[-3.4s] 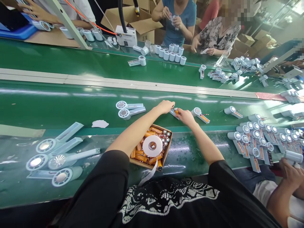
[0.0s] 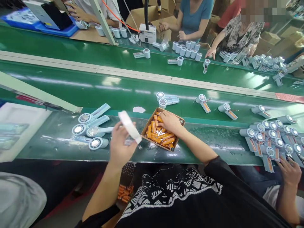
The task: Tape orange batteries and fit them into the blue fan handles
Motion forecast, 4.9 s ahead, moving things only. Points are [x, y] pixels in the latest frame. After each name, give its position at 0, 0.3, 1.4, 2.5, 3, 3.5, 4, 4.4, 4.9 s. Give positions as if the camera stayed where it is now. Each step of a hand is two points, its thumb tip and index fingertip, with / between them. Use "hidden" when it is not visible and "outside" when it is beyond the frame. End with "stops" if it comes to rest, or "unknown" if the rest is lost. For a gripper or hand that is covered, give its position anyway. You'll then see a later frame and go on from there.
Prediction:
white tape roll: [130, 127] [144, 126] [152, 124] [166, 132] [166, 132] [166, 132] [166, 132] [166, 132] [153, 131]
light blue handheld fan: [167, 102] [167, 102] [167, 102] [167, 102] [195, 104] [196, 105] [190, 106] [189, 109] [194, 111]
orange battery: hidden hidden [159, 124] [214, 105] [211, 98] [203, 105] [202, 107] [202, 110] [200, 115]
left hand: [138, 135]/[134, 127] [143, 136]/[147, 130] [146, 133]/[154, 126] [180, 111]/[179, 109] [180, 112]/[181, 113] [185, 109]/[186, 110] [179, 113]/[181, 112] [162, 140]/[166, 133] [155, 142]/[158, 134]
right hand: [158, 123]/[160, 117] [162, 124]/[160, 120] [164, 129]/[161, 119] [201, 115]/[206, 107] [195, 110]/[197, 105] [194, 112]/[192, 110] [188, 114]/[187, 112] [190, 113]/[189, 111] [185, 122]/[182, 121]

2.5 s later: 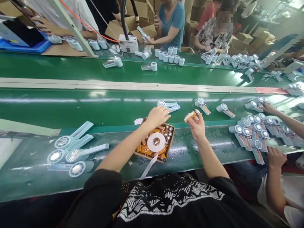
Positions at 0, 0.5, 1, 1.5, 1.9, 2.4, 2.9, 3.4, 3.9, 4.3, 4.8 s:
white tape roll: [156, 142] [156, 142] [156, 142] [156, 142] [157, 142] [142, 144] [130, 148] [129, 151] [136, 155] [141, 151] [145, 151]
light blue handheld fan: [171, 110] [175, 116] [178, 115] [175, 114] [176, 115] [175, 123] stops
orange battery: [192, 115] [191, 107] [187, 112] [185, 116] [182, 121] [177, 130] stops
orange battery: hidden hidden hidden hidden hidden hidden hidden [148, 146] [158, 135] [160, 140] [158, 142]
left hand: [168, 118]/[168, 116] [170, 119]/[170, 119] [174, 115]/[175, 116] [168, 121]/[170, 119] [153, 151]/[157, 143] [145, 156]/[147, 147] [132, 161]/[135, 152] [122, 168]/[128, 156] [135, 165]/[135, 162] [139, 162]/[144, 154] [139, 161]/[146, 155]
right hand: [189, 120]/[194, 111] [183, 115]/[185, 110] [184, 117]/[181, 114] [178, 120]/[177, 118] [180, 118]/[179, 116] [174, 129]/[172, 128] [143, 171]/[150, 177] [140, 151]/[142, 144] [161, 131]/[166, 130] [161, 145]/[160, 139] [159, 148]/[156, 140]

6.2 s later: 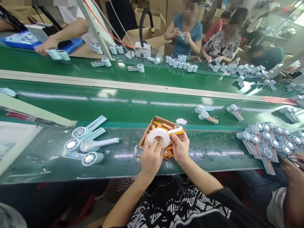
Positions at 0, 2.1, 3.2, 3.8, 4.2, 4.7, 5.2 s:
white tape roll: [159, 138] [163, 146] [163, 146] [164, 145] [159, 143] [147, 146] [146, 145]
light blue handheld fan: [203, 109] [173, 113] [179, 112] [181, 109] [183, 112] stops
orange battery: [176, 132] [191, 109] [183, 112] [184, 113] [187, 116] stops
left hand: [163, 146]/[164, 137] [172, 115]/[172, 114] [183, 109]/[180, 108] [170, 143]/[169, 140] [160, 154]/[160, 145] [145, 158]/[146, 152] unknown
right hand: [172, 133]/[176, 127] [186, 113]/[188, 106] [182, 116]/[180, 113] [183, 115]/[181, 114] [174, 145]/[170, 144] [152, 172]/[155, 176] [151, 183]/[151, 180]

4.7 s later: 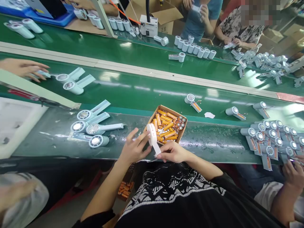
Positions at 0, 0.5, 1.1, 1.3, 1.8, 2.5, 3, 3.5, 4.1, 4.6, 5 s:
white tape roll: [152, 134] [150, 133] [148, 132] [152, 130] [153, 126] [163, 119] [164, 120] stops
light blue handheld fan: [77, 85] [77, 85] [77, 85] [77, 85] [77, 85] [77, 85] [77, 85] [147, 93] [175, 96] stops
orange battery: hidden hidden hidden [165, 130] [165, 126] [180, 113] [206, 103] [217, 118] [186, 95] [182, 96] [180, 100]
right hand: [157, 159]/[159, 162] [155, 170]/[155, 166] [167, 116]/[167, 114] [167, 125]/[168, 123] [165, 131]/[166, 122] [176, 116]/[181, 109] [204, 106]/[214, 97] [212, 120]/[219, 116] [181, 98]/[181, 96] [179, 100]/[177, 97] [178, 102]/[175, 100]

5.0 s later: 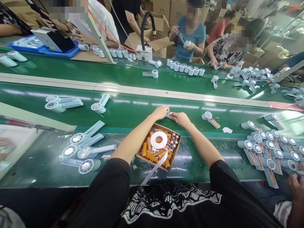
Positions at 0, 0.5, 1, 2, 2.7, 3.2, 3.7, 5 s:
white tape roll: [159, 139] [160, 140] [155, 137] [109, 150] [142, 150] [146, 149] [153, 144] [158, 134]
light blue handheld fan: [168, 115] [168, 115] [169, 115] [199, 121] stops
light blue handheld fan: [100, 105] [100, 105] [100, 105] [100, 105] [100, 105] [100, 105] [100, 105] [152, 109]
orange battery: [172, 117] hidden hidden [205, 124] stops
orange battery: hidden hidden hidden hidden hidden [145, 162] [155, 153] [198, 124]
left hand: [168, 111]/[168, 112] [164, 131]/[166, 127] [155, 148]/[157, 142] [124, 158]/[120, 150] [141, 161]/[146, 153] [145, 159]/[150, 152] [156, 150]/[157, 143] [148, 114]/[150, 112]
right hand: [172, 117]/[169, 115] [171, 118]/[169, 115] [174, 119]/[173, 117] [140, 197]/[148, 192] [158, 137]/[161, 133] [159, 148]/[163, 149] [160, 144]/[160, 133] [194, 126]/[199, 120]

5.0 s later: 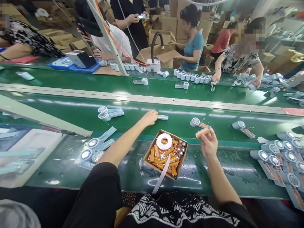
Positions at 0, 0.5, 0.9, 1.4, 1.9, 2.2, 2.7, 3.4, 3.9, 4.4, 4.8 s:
white tape roll: [164, 141] [164, 141] [164, 141] [164, 141] [156, 144] [146, 150] [140, 160] [149, 158] [151, 157] [158, 153] [164, 156]
light blue handheld fan: [159, 117] [163, 119] [164, 119] [165, 119] [165, 130] stops
orange battery: [203, 132] [170, 116] [169, 118] [169, 123] [170, 132] stops
orange battery: hidden hidden hidden hidden hidden hidden hidden [167, 154] [166, 153] [175, 144] [192, 126]
left hand: [155, 121]/[156, 120] [161, 121]/[161, 120] [165, 117]/[164, 118] [165, 122]/[166, 118] [159, 152]/[160, 148] [146, 158]/[148, 151] [145, 166]/[144, 160] [144, 166]/[154, 158] [147, 165]/[157, 157] [165, 159]/[163, 152] [169, 162]/[168, 156]
right hand: [200, 134]/[205, 127] [170, 118]/[169, 116] [170, 120]/[168, 119] [166, 122]/[167, 121] [170, 132]/[169, 131] [154, 193]/[160, 192] [163, 148]/[163, 146] [164, 156]/[159, 146] [164, 158]/[161, 147] [173, 146]/[180, 138] [190, 128]/[197, 123]

